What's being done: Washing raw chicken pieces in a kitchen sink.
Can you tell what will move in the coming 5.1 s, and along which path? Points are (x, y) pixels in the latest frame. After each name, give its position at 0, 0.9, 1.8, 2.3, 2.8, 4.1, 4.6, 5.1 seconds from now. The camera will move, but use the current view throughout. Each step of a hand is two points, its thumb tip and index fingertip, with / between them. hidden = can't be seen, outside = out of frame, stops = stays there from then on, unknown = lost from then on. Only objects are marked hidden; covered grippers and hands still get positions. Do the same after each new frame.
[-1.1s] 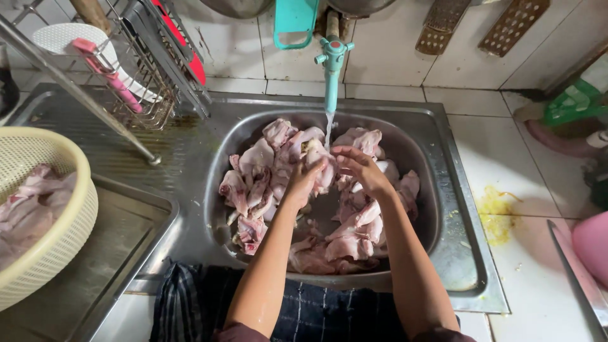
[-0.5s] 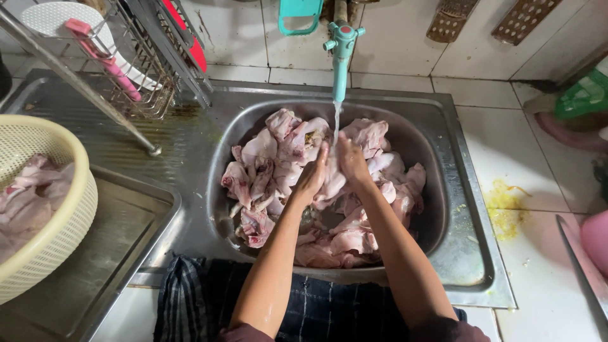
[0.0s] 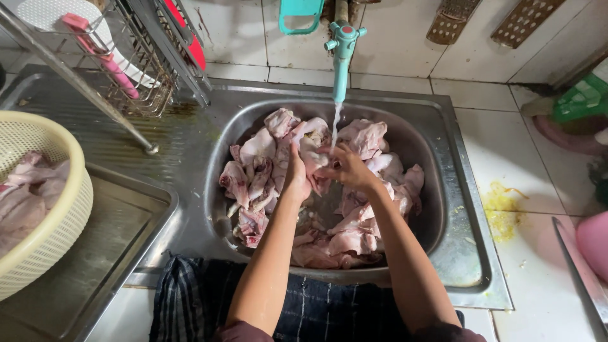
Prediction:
raw chicken wing piece: (314, 163) (337, 157) (320, 153) (319, 157) (321, 169) (323, 175) (326, 183) (317, 179)
left hand: (292, 131)/(299, 143) (325, 138)/(329, 142) (298, 132)/(297, 134) (304, 130)/(307, 128) (316, 143)/(315, 142) (323, 151)/(314, 148) (332, 164)/(328, 158) (324, 158)/(325, 153)
right hand: (318, 177)/(317, 153) (352, 134)/(349, 130) (313, 167)/(317, 137) (333, 165)/(326, 137) (326, 181)/(327, 165) (325, 160)/(329, 173) (355, 137)/(352, 155) (341, 150)/(337, 151)

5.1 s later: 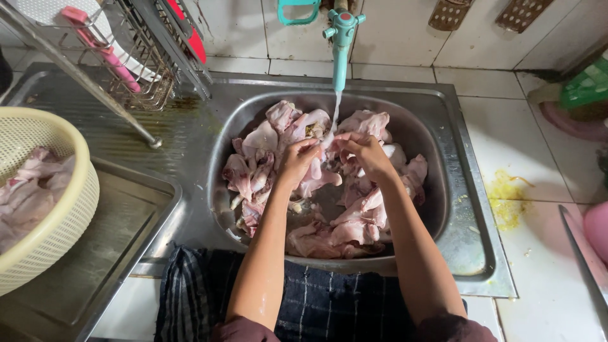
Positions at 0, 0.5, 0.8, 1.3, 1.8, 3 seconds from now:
raw chicken wing piece: (317, 171) (318, 174) (320, 171) (332, 166) (305, 149) (306, 146)
left hand: (324, 150)/(325, 144) (323, 155)/(327, 151) (326, 152)/(328, 147) (325, 140)/(323, 140) (289, 127)/(288, 129) (285, 130)/(283, 132)

